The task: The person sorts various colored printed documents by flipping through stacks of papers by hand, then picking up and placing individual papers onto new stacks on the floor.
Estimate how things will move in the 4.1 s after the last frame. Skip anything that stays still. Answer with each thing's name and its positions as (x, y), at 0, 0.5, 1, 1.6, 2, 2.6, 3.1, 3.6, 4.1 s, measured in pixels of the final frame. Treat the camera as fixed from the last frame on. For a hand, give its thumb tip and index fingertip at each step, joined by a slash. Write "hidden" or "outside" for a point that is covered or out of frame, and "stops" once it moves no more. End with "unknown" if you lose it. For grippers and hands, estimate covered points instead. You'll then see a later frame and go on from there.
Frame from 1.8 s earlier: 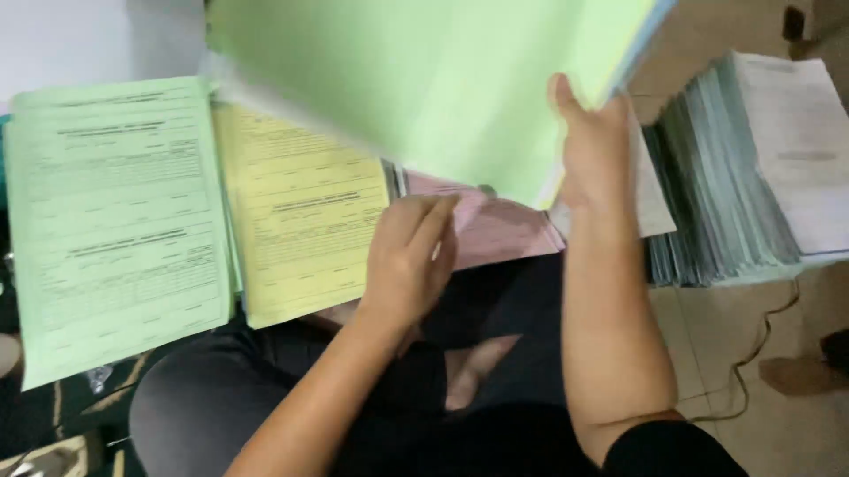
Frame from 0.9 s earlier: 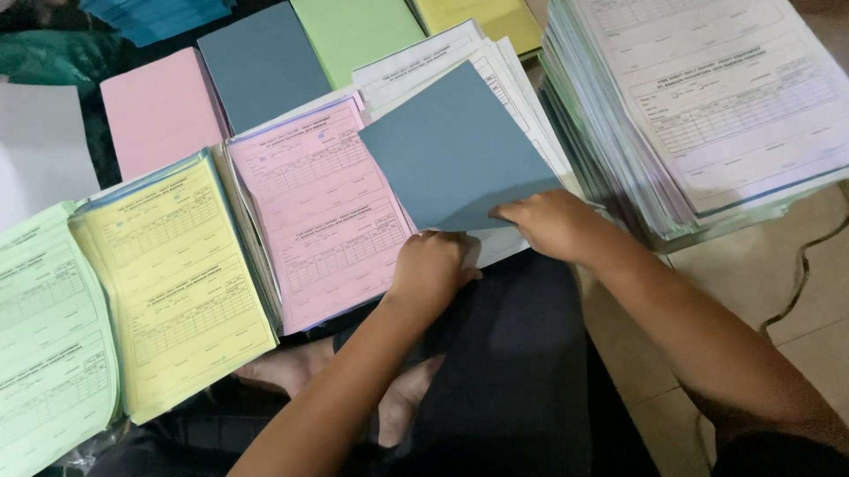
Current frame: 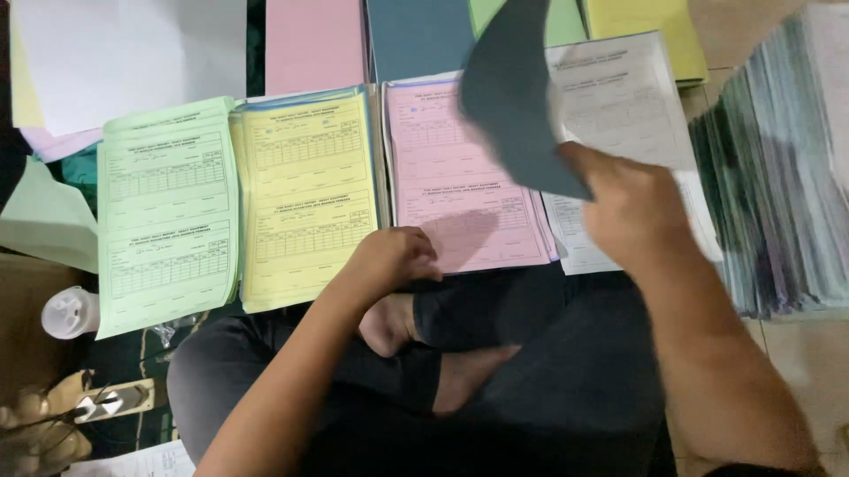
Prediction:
bundle of colored papers with blue cover sheet: (515, 99) (436, 158) (280, 166) (299, 178) (225, 147) (148, 191) (211, 115) (688, 136) (654, 165)
left hand: (437, 277)/(428, 261) (399, 241)/(398, 236) (288, 301)/(283, 283) (250, 281)/(244, 283) (166, 315)/(143, 282) (141, 305)/(145, 298) (250, 247)/(235, 245) (620, 279)/(621, 276) (627, 259)/(627, 266)
right hand: (597, 179)/(564, 147) (481, 231)/(501, 228) (325, 229)/(305, 216) (336, 267)/(322, 241) (258, 153)/(246, 138) (206, 270)/(193, 259) (304, 104)/(324, 104) (705, 207)/(672, 186) (675, 262)/(661, 236)

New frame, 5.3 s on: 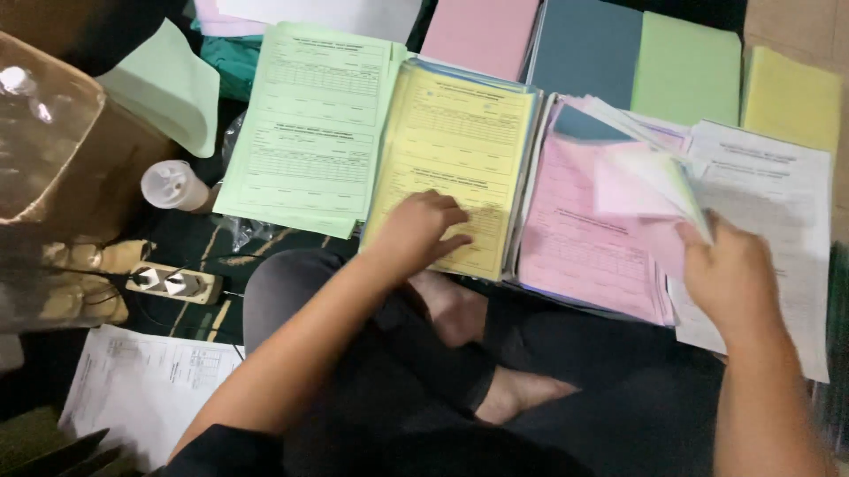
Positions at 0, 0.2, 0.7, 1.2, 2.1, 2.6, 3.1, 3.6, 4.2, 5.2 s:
bundle of colored papers with blue cover sheet: (634, 170) (562, 91) (455, 156) (479, 104) (352, 98) outside (789, 254) (649, 181) (675, 202) (462, 162)
left hand: (463, 240)/(462, 222) (393, 262)/(403, 234) (388, 246)/(383, 245) (305, 229)/(298, 195) (305, 141)/(308, 119) (735, 376)/(719, 344) (756, 334)/(756, 337) (551, 304)/(554, 286) (464, 253)/(462, 235) (401, 265)/(389, 249)
right hand: (691, 231)/(706, 220) (590, 170)/(596, 159) (463, 241)/(444, 217) (505, 129)/(521, 115) (355, 163)/(374, 169) outside (784, 359)/(768, 325) (654, 262)/(626, 239) (748, 246)/(768, 249) (477, 252)/(456, 229)

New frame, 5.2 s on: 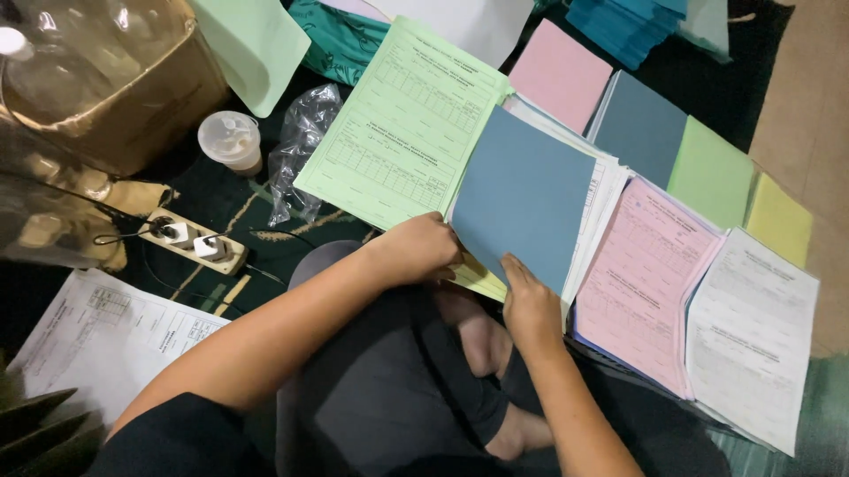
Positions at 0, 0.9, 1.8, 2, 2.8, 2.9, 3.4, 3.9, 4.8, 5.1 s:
bundle of colored papers with blue cover sheet: (528, 201) (597, 193) (552, 126) (841, 259) (779, 366) (780, 365) (770, 366) (778, 354) (658, 277) (653, 276)
left hand: (449, 277)/(440, 259) (386, 207)/(385, 173) (511, 261)/(531, 243) (686, 375)/(708, 368) (705, 445)/(697, 423) (709, 442)/(699, 423) (711, 418)/(705, 421) (651, 354)/(642, 343) (592, 352)/(587, 338) (599, 346)/(585, 328)
right hand: (517, 283)/(503, 257) (631, 234)/(632, 233) (604, 178)/(596, 184) outside (763, 445)/(749, 421) (758, 446)/(749, 420) (744, 449)/(744, 421) (832, 436)/(837, 439) (648, 355)/(647, 364) (645, 359)/(647, 352)

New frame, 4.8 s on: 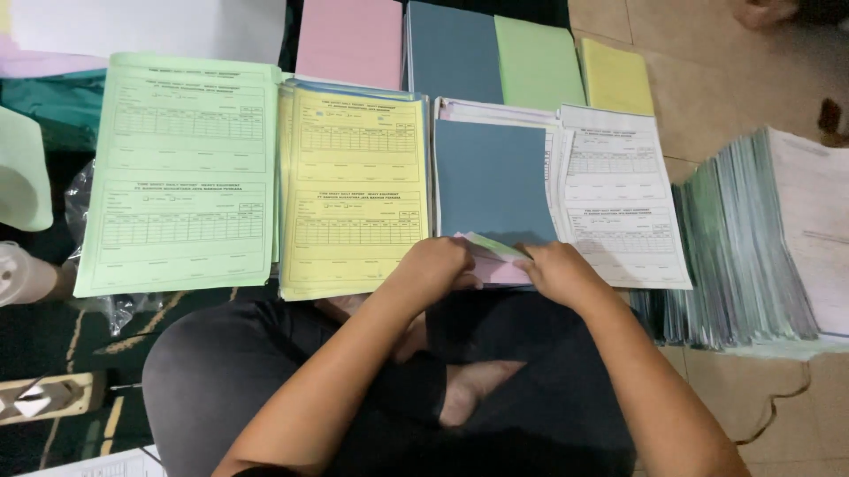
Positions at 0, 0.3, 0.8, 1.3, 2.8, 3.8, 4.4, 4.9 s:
bundle of colored papers with blue cover sheet: (497, 186) (494, 187) (496, 188) (492, 193) (338, 185) (162, 61) (183, 168) (406, 127)
left hand: (471, 284)/(464, 273) (475, 274)/(459, 264) (455, 263)/(457, 272) (471, 245)/(475, 247) (301, 281)/(308, 278) (163, 283)/(157, 263) (121, 284)/(125, 294) (440, 299)/(456, 282)
right hand: (523, 260)/(527, 267) (523, 264)/(526, 256) (527, 267)/(528, 261) (519, 276)/(536, 269) (369, 276)/(365, 260) (232, 154)/(224, 141) (226, 269)/(219, 253) (514, 154)/(532, 157)

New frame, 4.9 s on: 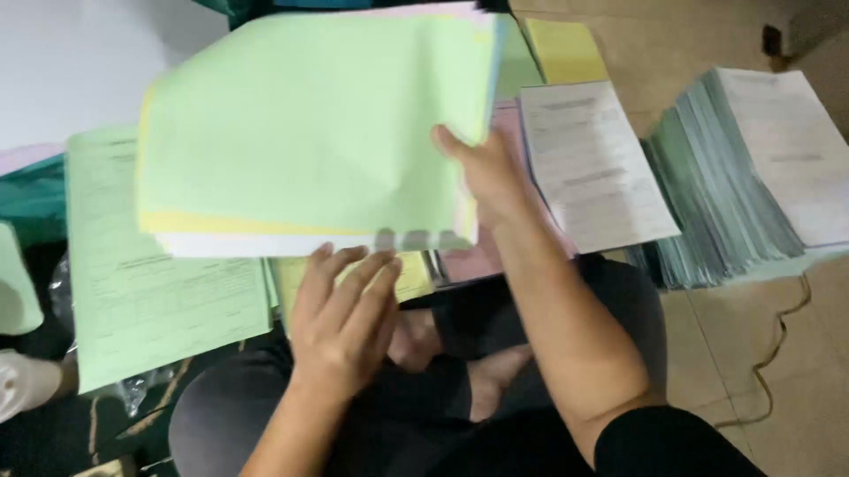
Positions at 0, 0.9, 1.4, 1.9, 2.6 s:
bundle of colored papers with blue cover sheet: (325, 133) (605, 159) (598, 152) (472, 168) (410, 103)
left hand: (397, 281)/(405, 260) (568, 252)/(565, 252) (506, 240)/(497, 234) (465, 267)/(455, 263) (319, 337)/(300, 304)
right hand: (433, 130)/(453, 129) (616, 226)/(622, 240) (638, 221)/(635, 219) (526, 232)/(498, 221) (469, 157)/(465, 135)

